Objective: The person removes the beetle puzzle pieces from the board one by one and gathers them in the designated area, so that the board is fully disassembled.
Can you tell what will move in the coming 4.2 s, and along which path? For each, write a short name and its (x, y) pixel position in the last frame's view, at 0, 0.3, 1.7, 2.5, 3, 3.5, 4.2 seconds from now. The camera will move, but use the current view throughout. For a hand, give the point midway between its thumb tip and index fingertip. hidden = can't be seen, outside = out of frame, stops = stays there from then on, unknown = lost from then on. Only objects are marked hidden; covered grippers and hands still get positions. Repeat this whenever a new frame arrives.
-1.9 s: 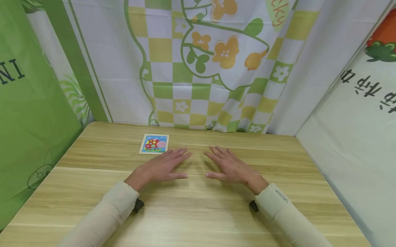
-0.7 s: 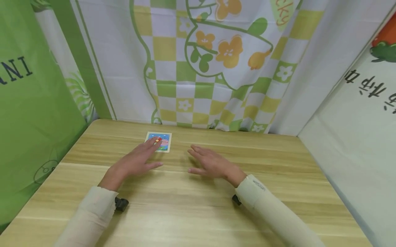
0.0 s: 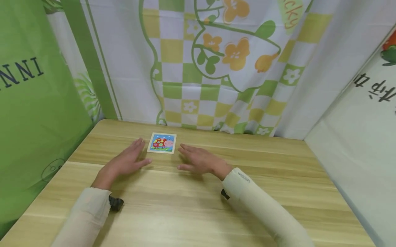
wooden beetle puzzle board: (162, 143) (162, 143) (164, 143) (179, 151) (186, 159) (190, 162) (191, 162)
blue sky corner puzzle piece: (170, 138) (170, 138) (172, 138) (186, 145) (194, 153) (198, 156) (198, 155)
blue and red puzzle piece: (163, 138) (163, 138) (164, 138) (179, 144) (187, 152) (191, 155) (192, 155)
blue puzzle piece with yellow tab: (157, 138) (157, 138) (157, 138) (172, 144) (180, 151) (183, 154) (184, 153)
left hand: (152, 150) (154, 151) (156, 154) (169, 161) (176, 170) (179, 173) (181, 171)
right hand: (182, 157) (179, 155) (175, 157) (191, 166) (200, 175) (205, 178) (205, 175)

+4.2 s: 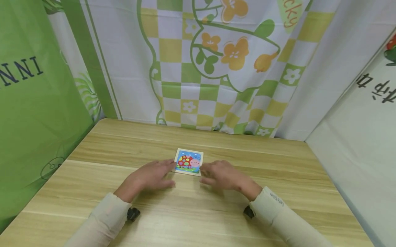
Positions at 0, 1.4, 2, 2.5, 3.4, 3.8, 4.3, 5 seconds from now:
left hand: (179, 171) (194, 168) stops
right hand: (203, 175) (200, 160) (200, 161) (200, 161) (201, 160) (200, 159) (201, 152) (210, 150)

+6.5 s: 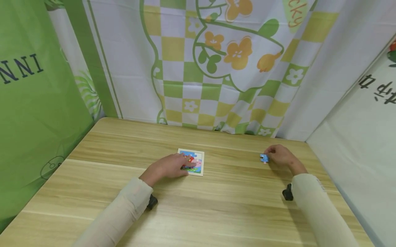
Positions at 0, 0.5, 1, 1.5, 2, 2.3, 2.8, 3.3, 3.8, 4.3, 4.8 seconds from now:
right hand: (268, 154) (267, 155) (268, 155) (264, 151) (244, 150) (231, 152) (210, 157) (201, 157) (200, 158) (200, 156) (199, 153)

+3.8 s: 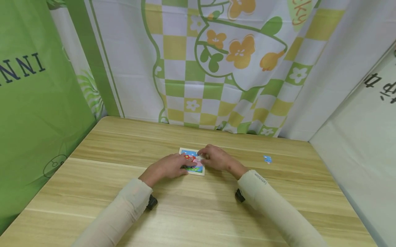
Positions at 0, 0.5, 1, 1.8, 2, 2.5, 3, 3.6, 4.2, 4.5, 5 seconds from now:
blue and red puzzle piece: (193, 154) (193, 154) (193, 154) (192, 153) (192, 153) (191, 152) (192, 152) (215, 153) (240, 154) stops
right hand: (202, 157) (201, 155) (201, 153) (199, 152) (200, 151) (197, 149) (199, 149) (221, 149) (246, 150) stops

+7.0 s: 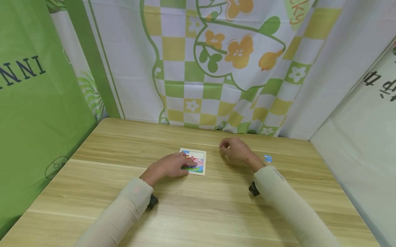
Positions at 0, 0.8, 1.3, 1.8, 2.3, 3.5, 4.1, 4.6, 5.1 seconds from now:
blue puzzle piece with yellow tab: (186, 152) (186, 152) (186, 152) (186, 152) (186, 152) (185, 154) (185, 154) (194, 152) (215, 151)
right hand: (223, 148) (201, 155) (198, 157) (196, 157) (195, 158) (192, 156) (191, 156) (201, 152) (221, 151)

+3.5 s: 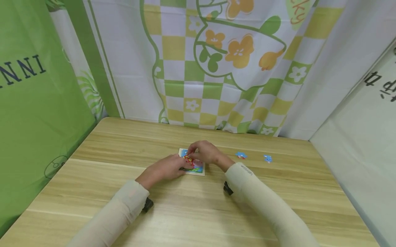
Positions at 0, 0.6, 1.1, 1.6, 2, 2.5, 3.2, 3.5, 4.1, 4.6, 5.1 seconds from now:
blue puzzle piece with yellow tab: (185, 154) (185, 154) (194, 151) (215, 150) (221, 152) (223, 153) stops
right hand: (191, 156) (191, 156) (201, 152) (221, 151) (227, 153) (229, 154) (227, 154) (220, 156) (207, 161) (204, 163) (204, 163)

